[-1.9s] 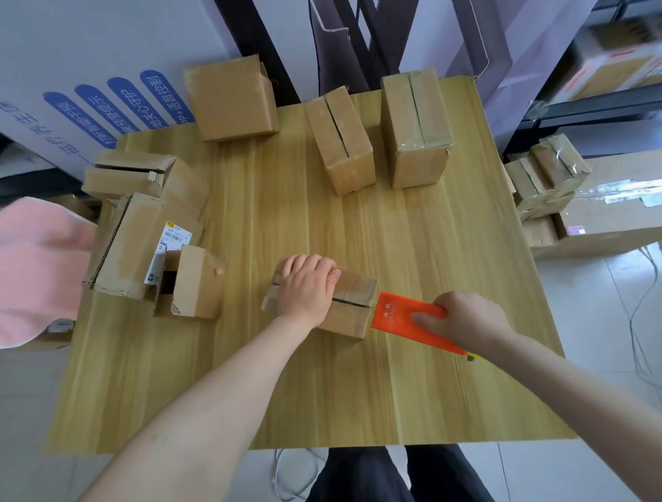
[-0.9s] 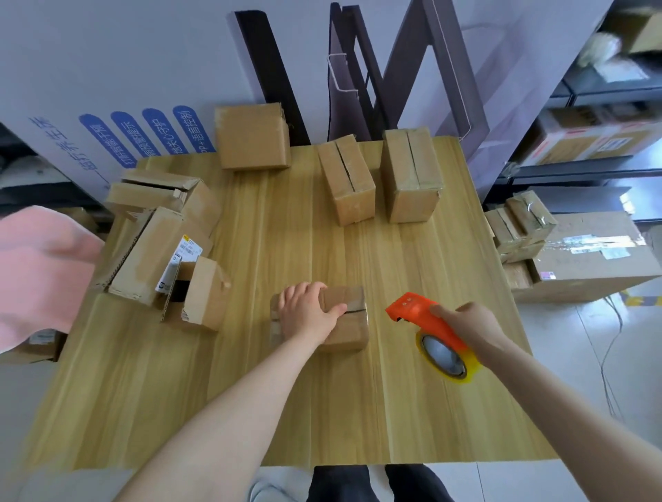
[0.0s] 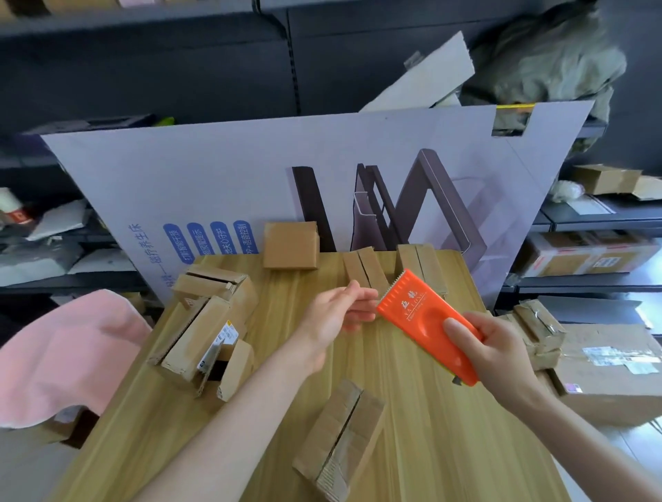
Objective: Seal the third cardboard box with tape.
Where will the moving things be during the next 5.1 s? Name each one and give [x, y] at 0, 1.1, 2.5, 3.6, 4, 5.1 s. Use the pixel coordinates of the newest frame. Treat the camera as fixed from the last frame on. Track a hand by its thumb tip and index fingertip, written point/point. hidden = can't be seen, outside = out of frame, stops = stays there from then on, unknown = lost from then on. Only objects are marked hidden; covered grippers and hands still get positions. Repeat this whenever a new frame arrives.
orange tape dispenser with yellow tape roll: [430, 326] [400, 296] [448, 414] [412, 406] [398, 412] [413, 392]
small narrow cardboard box: [340, 440] [340, 440] [340, 440] [349, 428] [350, 429] [380, 423]
left hand: [356, 281]/[377, 296] [364, 259]/[358, 259] [331, 363]/[332, 358] [345, 390]/[332, 385] [343, 391]/[328, 387] [362, 383]/[375, 375]
right hand: [446, 322]/[440, 331] [409, 292]/[423, 310] [447, 402]/[464, 418] [414, 393]/[435, 406] [401, 403]/[410, 418] [424, 379]/[422, 408]

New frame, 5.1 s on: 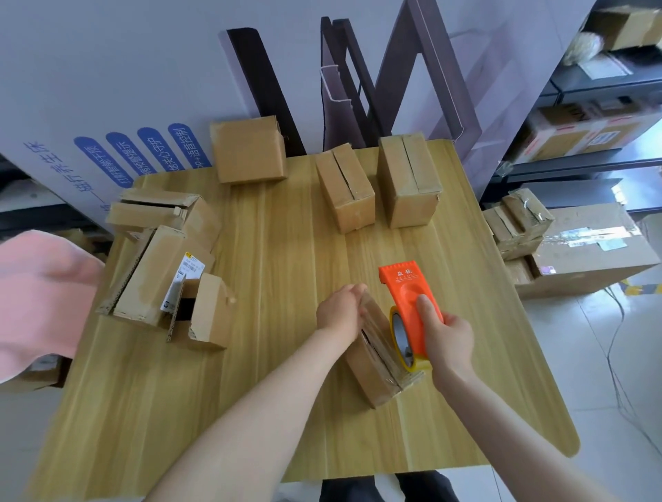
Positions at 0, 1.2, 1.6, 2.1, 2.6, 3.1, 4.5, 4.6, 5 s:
orange tape dispenser with yellow tape roll: [410, 311] [397, 309] [422, 293] [418, 295] [410, 264] [396, 236] [424, 299] [419, 300] [398, 307]
small narrow cardboard box: [376, 352] [365, 352] [381, 357] [335, 358] stops
left hand: [350, 304]/[364, 292] [323, 331]/[323, 321] [376, 326]/[377, 292] [335, 325]/[301, 320] [319, 197]/[343, 216] [336, 185]/[333, 185] [303, 296]/[299, 292] [302, 298]/[300, 295] [305, 307]/[307, 305]
right hand: [423, 296]/[421, 327] [408, 290]/[406, 322] [438, 281]/[434, 313] [436, 282]/[431, 312] [429, 256]/[421, 263] [417, 229]/[414, 238] [422, 289]/[447, 300] [417, 289]/[441, 299] [395, 294]/[419, 299]

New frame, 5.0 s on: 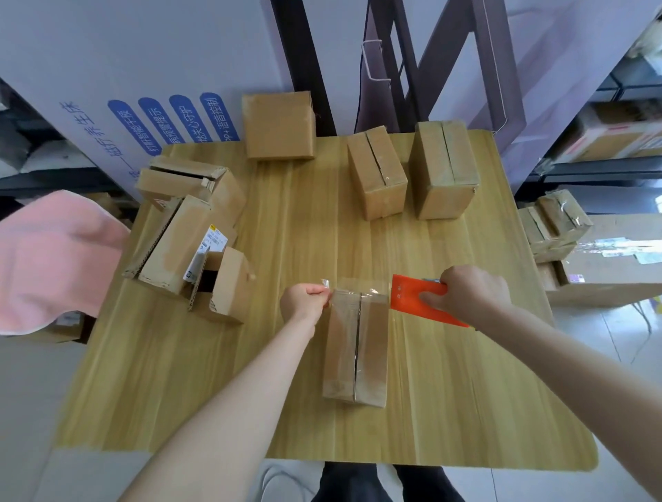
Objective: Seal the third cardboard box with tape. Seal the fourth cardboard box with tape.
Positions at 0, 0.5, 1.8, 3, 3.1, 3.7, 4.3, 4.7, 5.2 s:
orange tape dispenser with yellow tape roll: [424, 300] [407, 295] [413, 313] [410, 309] [410, 311] [395, 301] [426, 241] [432, 160] [418, 132]
small narrow cardboard box: [356, 347] [356, 346] [367, 337] [370, 341] [368, 343] [351, 331] [326, 244] [330, 190] [351, 169]
left hand: [327, 291]/[329, 290] [334, 289]/[326, 283] [332, 298]/[314, 288] [337, 291]/[329, 264] [331, 295]/[322, 292] [328, 289]/[316, 294] [323, 235]/[301, 240] [327, 177]/[300, 183] [348, 151]/[318, 157]
right hand: [423, 287]/[448, 295] [409, 285]/[432, 291] [427, 294]/[421, 324] [424, 296]/[415, 323] [427, 296]/[417, 324] [413, 286]/[402, 312] [442, 225]/[430, 254] [447, 147]/[438, 171] [431, 115]/[423, 141]

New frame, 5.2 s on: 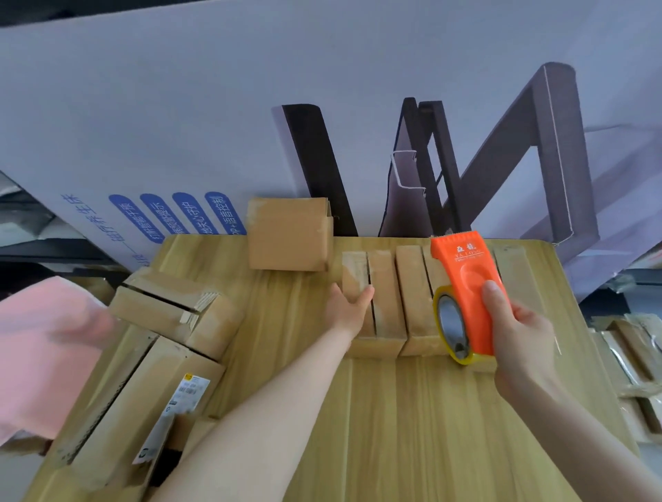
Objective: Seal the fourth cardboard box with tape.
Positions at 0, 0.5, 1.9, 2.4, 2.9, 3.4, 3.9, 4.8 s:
orange tape dispenser with yellow tape roll: [471, 297] [361, 285] outside outside outside outside hidden outside
plain brown cardboard box: [290, 235] [291, 234] [284, 396] outside outside outside stops
left hand: [369, 283]/[332, 279] [269, 214]/[264, 191] [257, 381]/[275, 384] outside outside outside outside outside
right hand: [491, 279]/[479, 311] [377, 273]/[366, 298] [530, 498]/outside outside outside outside unknown

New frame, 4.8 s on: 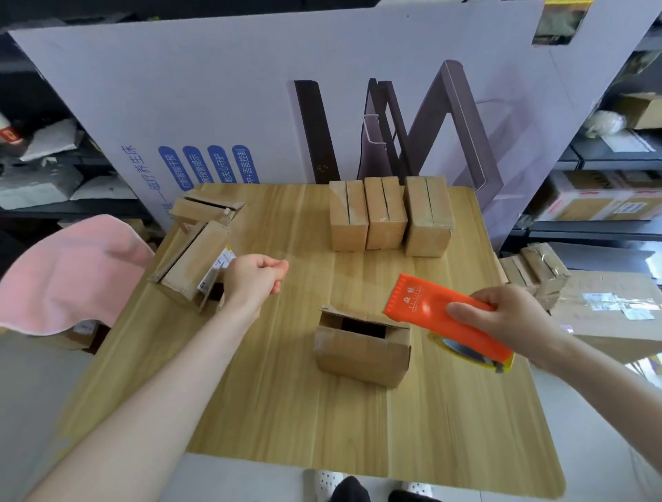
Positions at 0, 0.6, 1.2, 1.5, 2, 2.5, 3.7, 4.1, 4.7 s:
orange tape dispenser with yellow tape roll: [445, 321] [413, 335] [410, 340] [409, 340] [408, 340] [409, 343] [449, 346] [452, 345] [443, 334]
left hand: [283, 266]/[282, 274] [288, 297]/[287, 304] [288, 321]/[288, 330] [297, 331]/[298, 338] [303, 319]/[298, 327] [369, 309]/[369, 305] [372, 311]/[363, 328] [373, 312]/[364, 329] [377, 328]/[361, 318]
right hand: [446, 306]/[460, 325] [406, 327]/[427, 338] [405, 330]/[425, 338] [405, 331]/[425, 338] [405, 334]/[423, 341] [408, 336]/[425, 344] [433, 329]/[458, 333] [426, 324]/[447, 322] [447, 321]/[464, 346]

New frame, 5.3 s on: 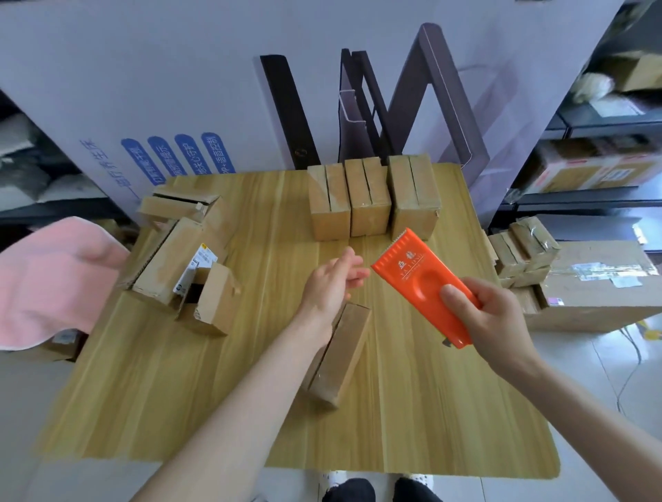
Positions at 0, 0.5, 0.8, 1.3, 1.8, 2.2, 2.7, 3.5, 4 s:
orange tape dispenser with yellow tape roll: [427, 288] [419, 265] [414, 254] [405, 251] [403, 256] [391, 257] [445, 305] [413, 325] [387, 311]
left hand: [348, 250]/[365, 261] [362, 216]/[374, 228] [357, 204]/[371, 216] [359, 212]/[359, 217] [317, 184]/[352, 222] [334, 221]/[334, 219] [296, 244]/[294, 249] [316, 292]/[314, 298] [324, 301]/[326, 307]
right hand: [442, 287]/[436, 298] [431, 263]/[435, 271] [430, 252]/[427, 262] [422, 244]/[413, 259] [421, 244]/[410, 259] [402, 256]/[405, 261] [452, 297]/[462, 310] [411, 313]/[431, 324] [393, 302]/[413, 311]

